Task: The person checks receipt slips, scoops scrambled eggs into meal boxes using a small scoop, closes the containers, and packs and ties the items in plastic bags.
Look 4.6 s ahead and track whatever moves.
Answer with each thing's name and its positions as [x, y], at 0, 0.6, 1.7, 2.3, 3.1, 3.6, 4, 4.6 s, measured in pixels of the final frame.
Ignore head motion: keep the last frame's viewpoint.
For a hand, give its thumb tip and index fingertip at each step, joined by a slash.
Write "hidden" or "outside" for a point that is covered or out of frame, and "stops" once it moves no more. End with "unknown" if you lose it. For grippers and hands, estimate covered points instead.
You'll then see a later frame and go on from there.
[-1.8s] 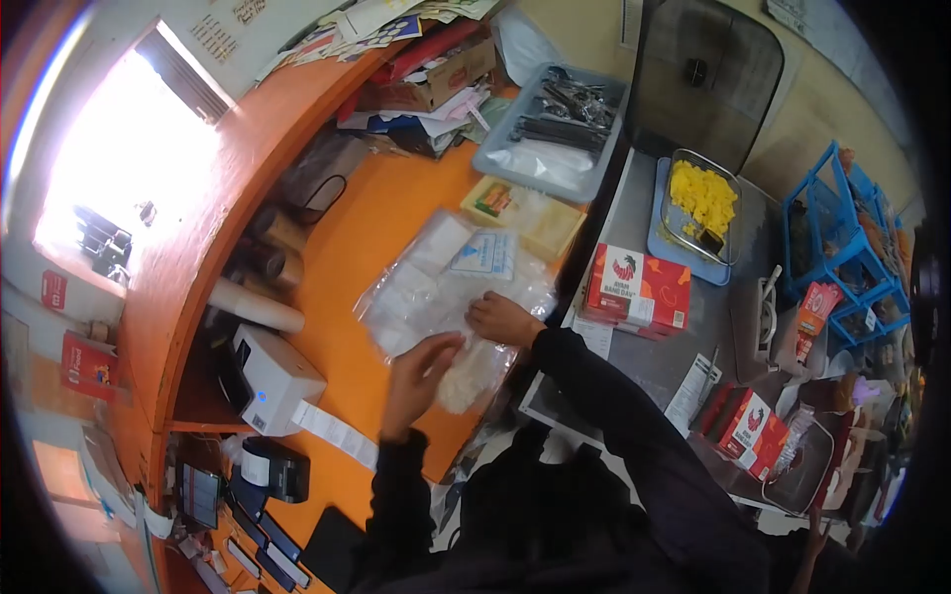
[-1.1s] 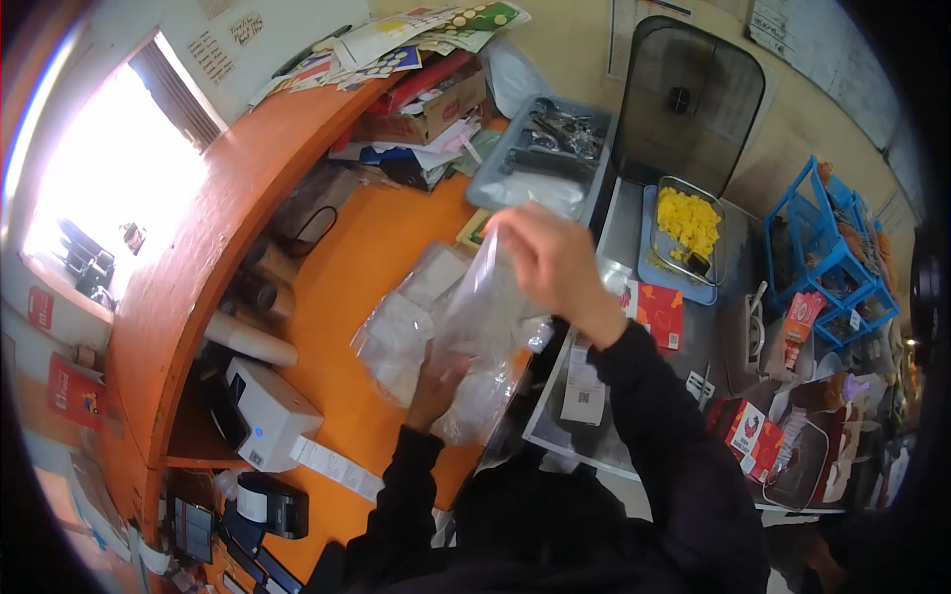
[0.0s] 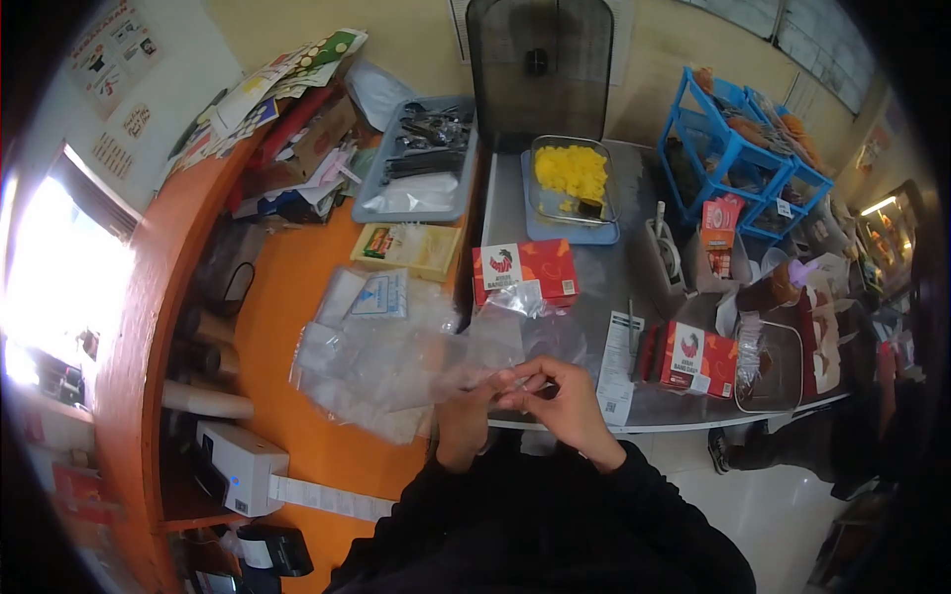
clear plastic bag: [483, 349] [501, 373] [553, 386] [557, 397] [529, 383] [529, 390] [530, 391] [521, 375]
red and white meal box: [526, 269] [526, 269] [526, 269] [526, 269] [526, 269] [526, 269] [522, 270] [510, 423]
left hand: [496, 371]/[497, 367] [533, 383]/[534, 383] [499, 395]/[493, 386] [532, 432]/[515, 408] [549, 429]/[542, 417] [491, 417]/[499, 367] [539, 424]/[541, 402] [487, 413]/[464, 382]
right hand: [511, 394]/[512, 372] [556, 398]/[563, 388] [652, 379]/[645, 365] [600, 391]/[595, 340] [529, 390]/[536, 354] [559, 416]/[544, 364] [520, 307]/[507, 247] [543, 451]/[493, 383]

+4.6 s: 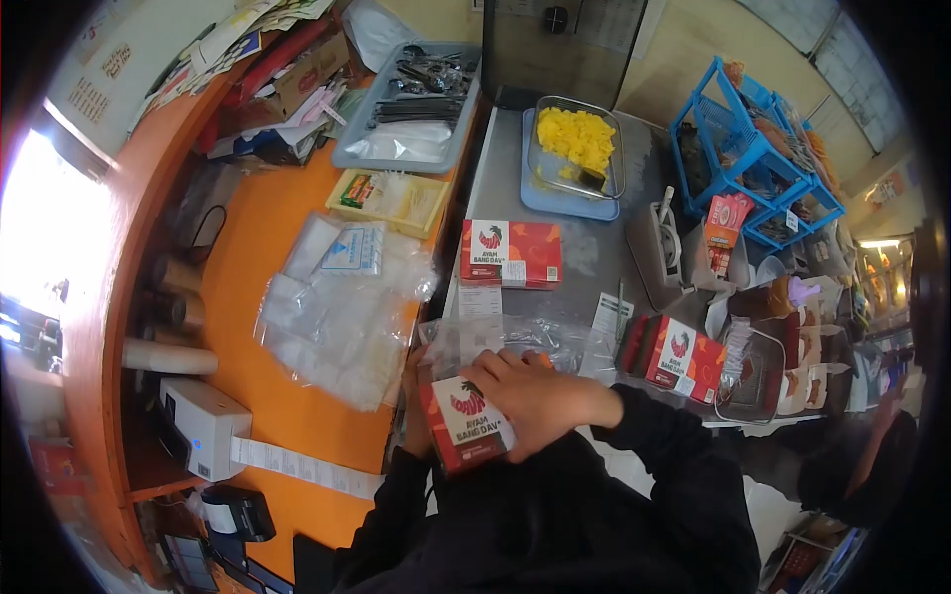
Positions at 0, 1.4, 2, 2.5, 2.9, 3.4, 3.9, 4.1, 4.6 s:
clear plastic bag: [498, 349] [510, 412] [520, 363] [523, 363] [519, 350] stops
red and white meal box: [511, 252] [500, 325] [518, 357] [529, 353] stops
thin clear plastic glove: hidden hidden hidden hidden [398, 138] [356, 103] [373, 96] [361, 89] [453, 148]
left hand: [459, 390]/[437, 355] [461, 407]/[458, 354] [436, 396]/[426, 325] [415, 369]/[441, 301] [352, 173]/[354, 159] [319, 109]/[315, 112] [313, 134]/[310, 131] [327, 117]/[327, 109] [450, 303]/[396, 240]
right hand: [518, 446]/[470, 367] [521, 367]/[466, 261] [556, 391]/[522, 333] [425, 147]/[423, 126] [418, 122]/[419, 118] [407, 95]/[407, 88] [416, 75]/[415, 74] [392, 92]/[387, 86] [512, 190]/[496, 160]

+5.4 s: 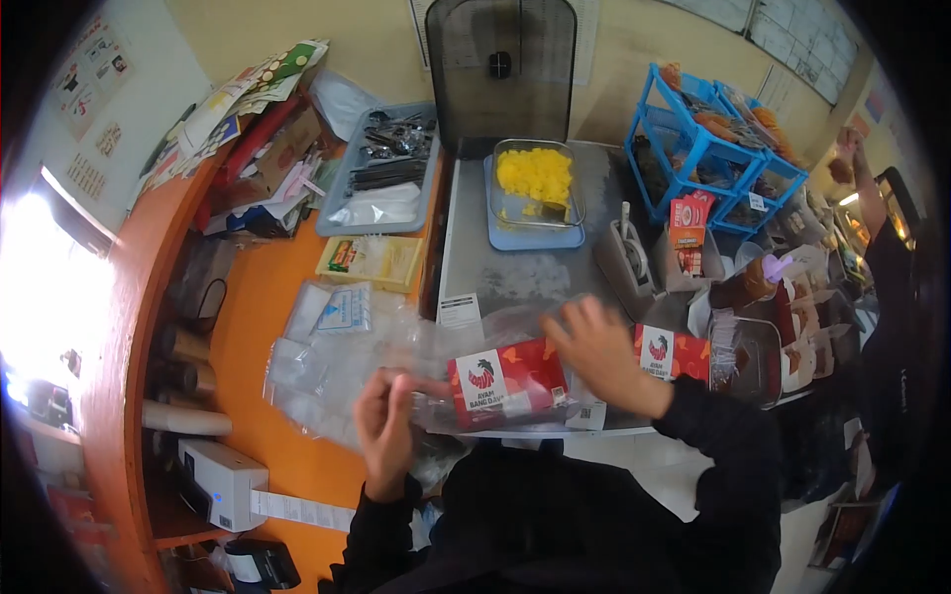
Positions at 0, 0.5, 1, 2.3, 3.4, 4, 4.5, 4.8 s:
clear plastic bag: [502, 371] [495, 392] [521, 469] [507, 332] [502, 364] [490, 351] [484, 353] [485, 360]
red and white meal box: [508, 382] [505, 394] [519, 481] [496, 318] [493, 354] [487, 350] [486, 344] [485, 339]
left hand: [405, 379]/[418, 385] [467, 442]/[482, 393] [478, 537]/[575, 465] [483, 341]/[505, 293] [481, 357]/[494, 324] [489, 341]/[478, 340] [481, 361]/[482, 346] [479, 368]/[487, 345]
right hand: [562, 351]/[557, 319] [504, 395]/[495, 374] [499, 520]/[510, 510] [431, 430]/[441, 395] [395, 230]/[400, 232] [529, 366]/[525, 362] [494, 356]/[501, 352] [501, 354]/[501, 346]

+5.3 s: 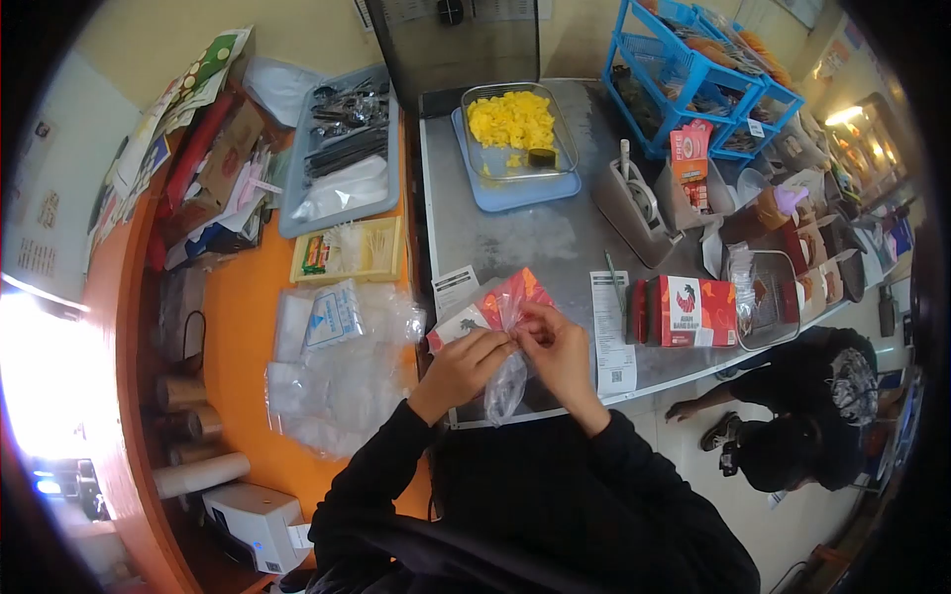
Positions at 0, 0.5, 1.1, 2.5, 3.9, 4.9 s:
clear plastic bag: [501, 334] [508, 334] [507, 336] [501, 335] [556, 282] [556, 282]
red and white meal box: [492, 318] [500, 320] [500, 322] [492, 327] [540, 288] [540, 288]
printed receipt slip: [455, 290] [455, 290] [455, 290] [458, 290] [580, 360] [528, 328]
left hand: [498, 361]/[511, 344] [495, 331]/[490, 319] [494, 333]/[498, 317] [442, 288]/[428, 280] [589, 361]/[576, 326] [536, 369]/[535, 363]
right hand: [518, 332]/[522, 311] [509, 348]/[512, 321] [512, 347]/[513, 319] [544, 313]/[528, 298] [689, 252]/[689, 246] [511, 255]/[507, 238]

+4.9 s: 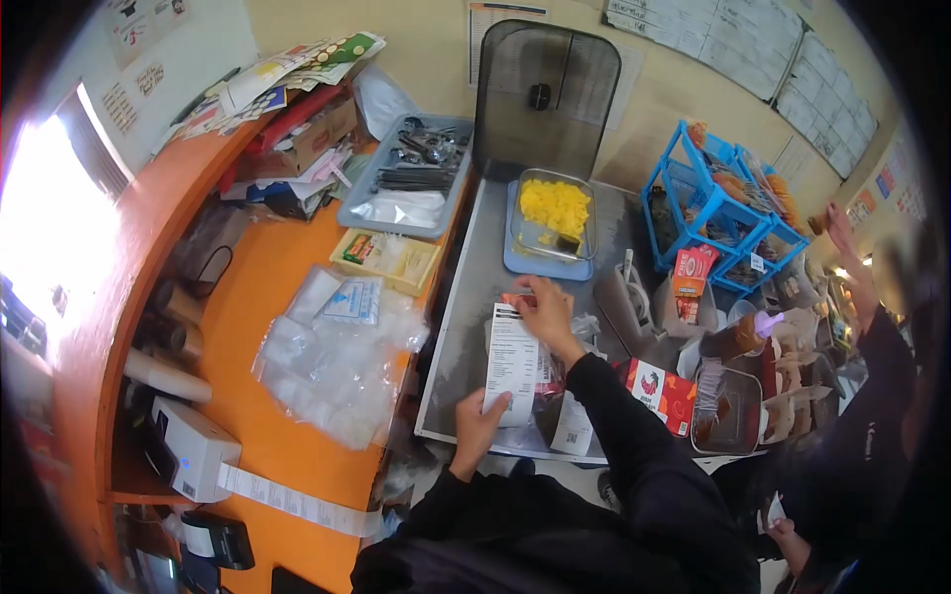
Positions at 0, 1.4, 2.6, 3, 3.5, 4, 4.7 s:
long white label strip: [297, 502] [322, 509] [317, 498] [326, 493] [312, 492] [307, 492] [296, 497]
small white sticker label: hidden [412, 526] hidden [416, 498] [412, 511] [396, 513] [550, 387]
left hand: [509, 395]/[509, 392] [384, 522]/[384, 515] [392, 506]/[397, 497] [384, 495]/[394, 489] [376, 502]/[381, 486] [371, 504]/[386, 491] [466, 446]/[464, 443]
right hand: [519, 302]/[520, 289] [412, 521]/[390, 507] [399, 515]/[396, 510] [416, 487]/[403, 476] [383, 507]/[374, 496] [389, 510]/[382, 503] [545, 389]/[558, 380]

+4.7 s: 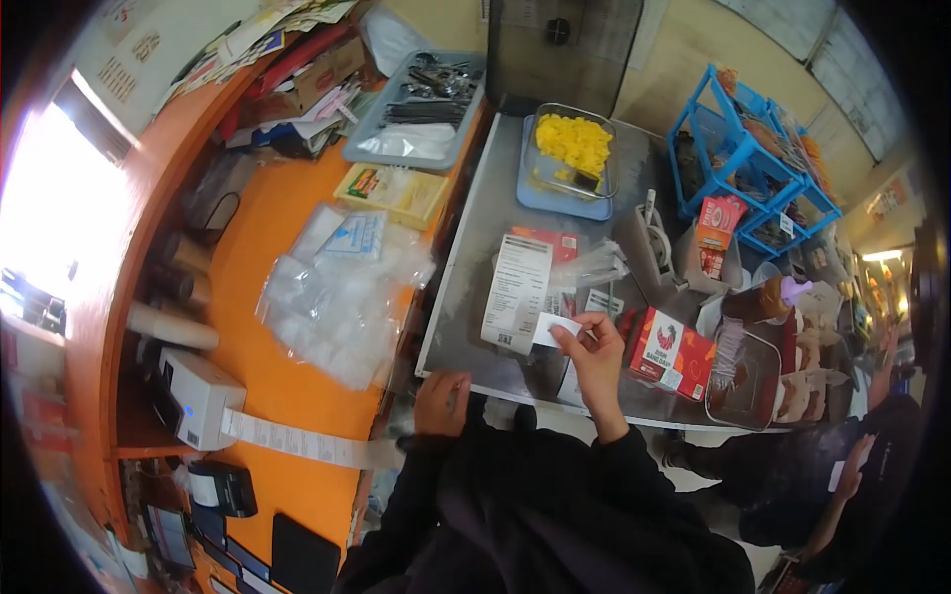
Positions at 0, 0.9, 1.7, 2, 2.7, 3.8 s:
clear plastic bag: [562, 272] [514, 257] [213, 305] [222, 312] stops
red and white meal box: [542, 264] [489, 254] [212, 310] [223, 320] stops
printed receipt slip: [517, 293] [462, 280] [207, 322] [214, 327] stops
small white sticker label: [556, 331] [481, 363] [239, 334] hidden hidden hidden
clear plastic bag: hidden hidden hidden hidden [346, 300] [492, 295]
left hand: [464, 391]/[463, 387] [469, 319]/[456, 298] [217, 327]/[198, 335] [270, 340]/[264, 336] [344, 300]/[342, 294] [411, 309]/[429, 300]
right hand: [550, 333]/[566, 323] [502, 306]/[518, 279] [277, 324]/[273, 323] [484, 327]/[480, 329] [359, 290]/[350, 282] [546, 242]/[553, 233]

